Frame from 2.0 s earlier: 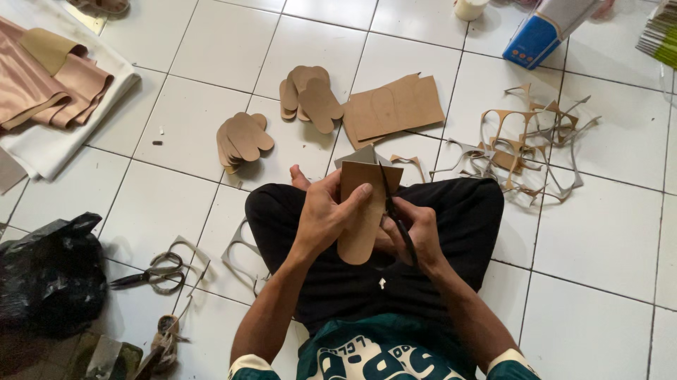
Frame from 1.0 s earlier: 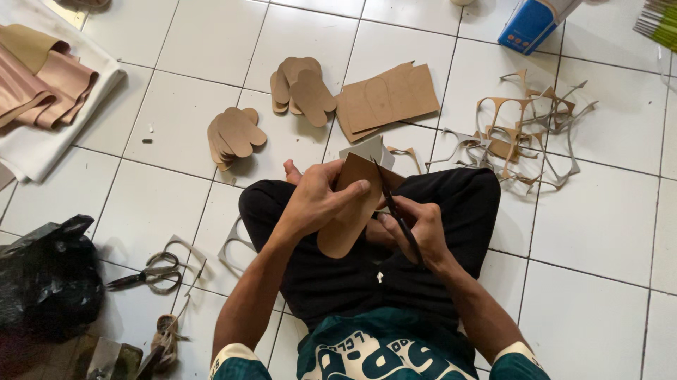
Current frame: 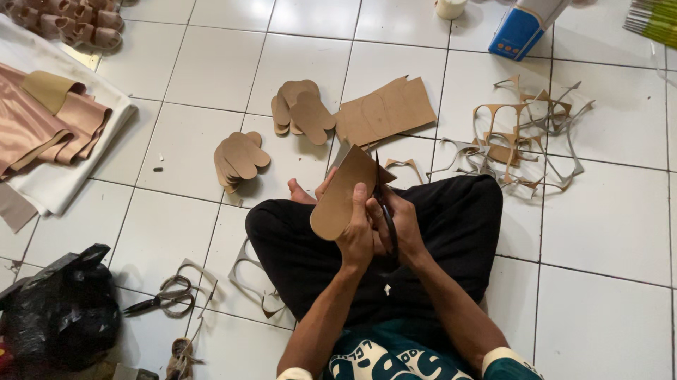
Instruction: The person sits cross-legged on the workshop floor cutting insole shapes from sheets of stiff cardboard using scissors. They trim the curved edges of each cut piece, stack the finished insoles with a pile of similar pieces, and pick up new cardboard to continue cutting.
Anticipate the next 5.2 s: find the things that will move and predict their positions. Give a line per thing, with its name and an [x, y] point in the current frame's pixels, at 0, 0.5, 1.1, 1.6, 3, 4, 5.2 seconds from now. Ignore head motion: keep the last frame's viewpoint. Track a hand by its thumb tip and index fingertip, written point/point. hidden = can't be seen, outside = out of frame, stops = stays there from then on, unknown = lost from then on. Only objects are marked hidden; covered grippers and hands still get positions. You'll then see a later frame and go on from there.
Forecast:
black-handled scissors: [381, 201] [382, 215] [390, 209] [391, 232] [384, 278] [372, 314] [364, 349]
brown cardboard insole: [343, 194] [340, 209] [345, 200] [344, 223] [333, 275] [324, 307] [311, 323]
grey-backed brown cardboard sheet: [344, 153] [344, 166] [352, 158] [338, 183] [343, 213] [343, 238] [354, 267]
left hand: [360, 185]/[295, 179] [358, 205]/[308, 186] [362, 196]/[310, 177] [365, 218]/[353, 197] [358, 279]/[354, 251] [343, 312]/[345, 300] [332, 339]/[330, 321]
right hand: [366, 203]/[366, 190] [367, 221]/[367, 210] [376, 214]/[377, 207] [376, 235]/[375, 221] [371, 290]/[372, 275] [362, 332]/[361, 312] [354, 368]/[356, 349]

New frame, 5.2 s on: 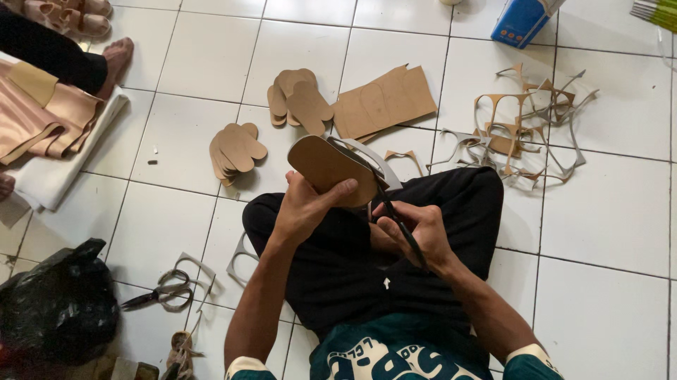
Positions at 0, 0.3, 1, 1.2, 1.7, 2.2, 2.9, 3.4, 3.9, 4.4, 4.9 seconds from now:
black-handled scissors: [389, 208] [385, 212] [383, 222] [382, 225] [389, 225] [387, 237] [386, 236] [395, 234] [404, 254] [396, 281] [385, 264]
brown cardboard insole: [331, 171] [330, 174] [329, 172] [331, 180] [340, 184] [341, 190] [341, 190] [325, 190] [324, 233] [361, 267] [367, 256]
grey-backed brown cardboard sheet: [370, 164] [368, 167] [371, 171] [368, 177] [379, 183] [378, 188] [377, 188] [386, 201] stops
left hand: [356, 184]/[352, 174] [350, 189]/[346, 181] [343, 190]/[339, 179] [345, 199]/[340, 188] [355, 203]/[350, 189] [352, 212]/[349, 200] [352, 214]/[350, 198] [340, 213]/[332, 197] [341, 242]/[302, 221] [372, 284]/[363, 281] [362, 271]/[349, 243]
right hand: [379, 222]/[378, 214] [375, 228]/[377, 224] [376, 239]/[368, 221] [372, 244]/[368, 224] [377, 240]/[377, 227] [376, 251]/[375, 240] [376, 251]/[380, 246] [384, 245]/[384, 241] [392, 266]/[398, 261] [379, 306]/[380, 284] [383, 277]/[369, 264]

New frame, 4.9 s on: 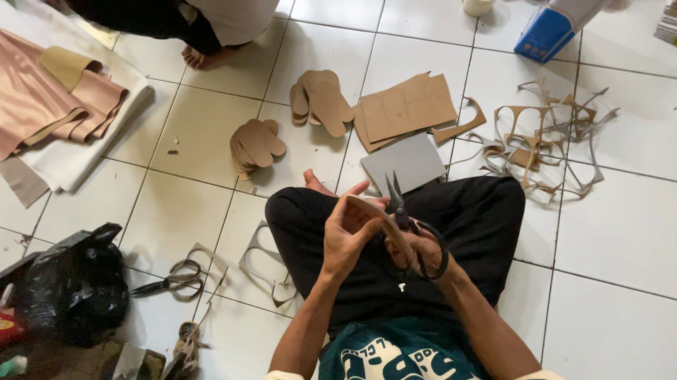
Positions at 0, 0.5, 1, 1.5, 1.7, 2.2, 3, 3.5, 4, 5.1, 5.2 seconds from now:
black-handled scissors: [402, 218] [416, 261] [450, 269] [464, 264] [469, 242] [474, 211] [560, 192] [574, 195] [578, 201] [590, 208] [594, 208]
brown cardboard insole: [379, 222] [342, 138] [406, 93] stops
grey-backed brown cardboard sheet: [403, 166] [403, 166] [403, 166] [415, 182] [433, 167] [464, 136] [539, 133] [545, 139] [543, 145] [556, 149] [558, 152]
left hand: [377, 219]/[364, 189] [341, 124]/[327, 105] [354, 185]/[344, 171] [413, 192]/[383, 158] [430, 158]/[408, 147] [432, 159]/[429, 147] [505, 188]/[499, 153] [524, 166]/[503, 95] [520, 144]/[510, 117] [532, 156]/[529, 111] [529, 160]/[540, 131]
right hand: [399, 231]/[383, 220] [398, 256]/[392, 250] [446, 255]/[429, 248] [438, 258]/[447, 241] [442, 237]/[454, 226] [453, 192]/[475, 193] [529, 176]/[557, 182] [537, 182]/[563, 188] [546, 185]/[571, 191] [554, 189]/[579, 194] [559, 190]/[585, 195]

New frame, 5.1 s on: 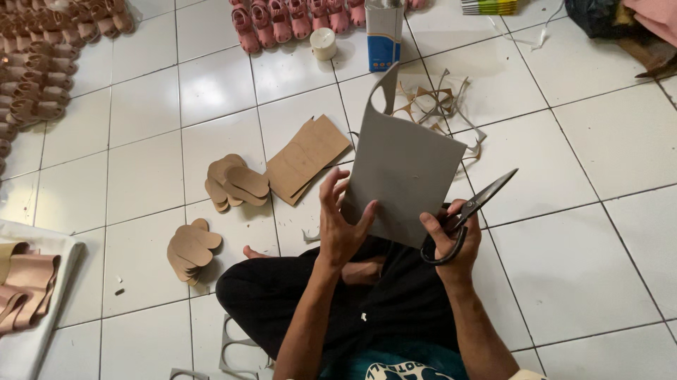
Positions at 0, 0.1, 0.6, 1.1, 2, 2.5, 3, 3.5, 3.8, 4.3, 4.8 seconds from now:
black-handled scissors: [460, 216] [462, 216] [464, 223] [466, 222] [436, 257] [476, 230] [480, 225] [426, 216] [410, 204] [385, 263] [353, 241]
grey-backed brown cardboard sheet: [403, 176] [406, 177] [408, 183] [410, 181] [390, 196] [421, 186] [427, 175] [338, 209] [346, 215] [294, 186] [317, 181]
left hand: [380, 198]/[348, 165] [382, 200]/[370, 176] [383, 209]/[379, 198] [401, 232]/[386, 211] [389, 215]/[384, 210] [402, 260]/[388, 250] [399, 249]/[387, 216] [366, 223]/[376, 217] [312, 231]/[318, 220] [283, 205]/[274, 193] [303, 215]/[290, 198]
right hand: [423, 212]/[445, 207] [426, 212]/[449, 207] [429, 219]/[451, 215] [432, 216]/[454, 215] [410, 245]/[427, 244] [439, 222]/[462, 224] [445, 215]/[468, 218] [395, 211]/[409, 206] [378, 211]/[393, 201] [362, 259]/[361, 245] [343, 252]/[339, 232]

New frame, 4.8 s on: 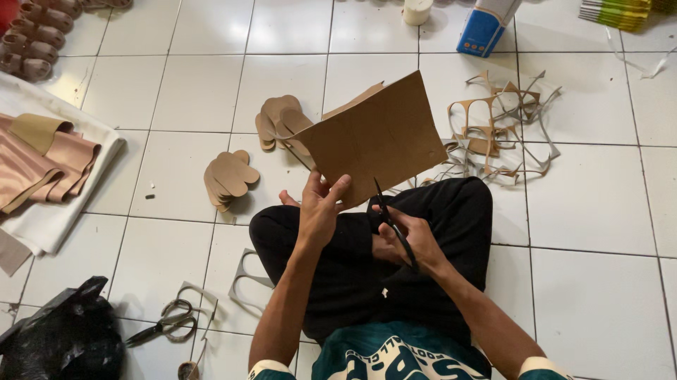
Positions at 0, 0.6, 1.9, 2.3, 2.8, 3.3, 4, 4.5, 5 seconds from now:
black-handled scissors: [387, 217] [396, 216] [413, 206] [414, 206] [407, 210] [411, 205] [416, 215] [418, 219] [412, 202]
grey-backed brown cardboard sheet: [372, 141] [385, 139] [400, 133] [401, 134] [398, 139] [405, 145] [404, 152] [411, 157] [412, 158]
left hand: [346, 172]/[335, 151] [359, 173]/[349, 150] [374, 158]/[367, 139] [374, 160]/[364, 142] [365, 158]/[359, 147] [375, 165]/[374, 157] [377, 160]/[377, 164] [384, 165]/[382, 173] [381, 162]/[380, 177]
right hand: [374, 225]/[374, 203] [385, 221]/[388, 217] [397, 203]/[400, 203] [398, 201]/[399, 204] [393, 208]/[391, 198] [388, 209]/[395, 200] [399, 210]/[395, 198] [396, 204]/[398, 202] [393, 203]/[395, 198]

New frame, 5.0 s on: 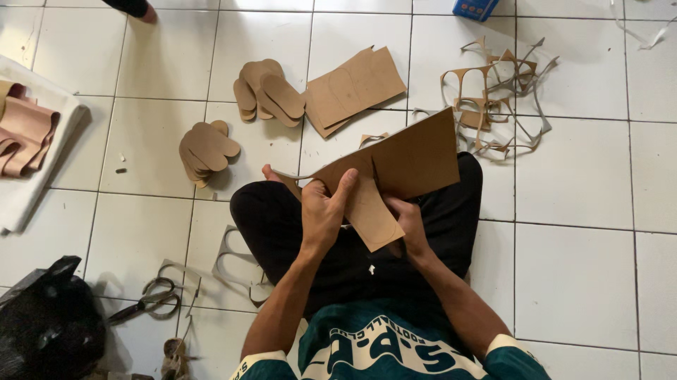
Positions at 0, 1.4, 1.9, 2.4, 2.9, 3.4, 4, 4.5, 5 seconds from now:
black-handled scissors: [389, 211] [389, 212] [387, 213] [387, 214] [388, 210] [389, 209] [391, 210] [381, 183] [376, 180]
grey-backed brown cardboard sheet: [388, 169] [389, 190] [389, 195] [385, 196] [378, 197] [374, 197] [367, 196] [351, 166] [339, 168]
left hand: [353, 174]/[354, 187] [363, 187]/[362, 195] [361, 190]/[356, 199] [361, 189]/[353, 198] [368, 196]/[355, 203] [368, 194]/[362, 194] [369, 192]/[356, 187] [367, 172]/[365, 162] [346, 163]/[343, 154]
right hand: [368, 213]/[372, 205] [376, 214]/[376, 207] [377, 217]/[377, 217] [377, 219]/[375, 216] [379, 217]/[382, 212] [382, 218]/[380, 211] [383, 219]/[382, 210] [368, 191]/[371, 184] [363, 190]/[363, 175]

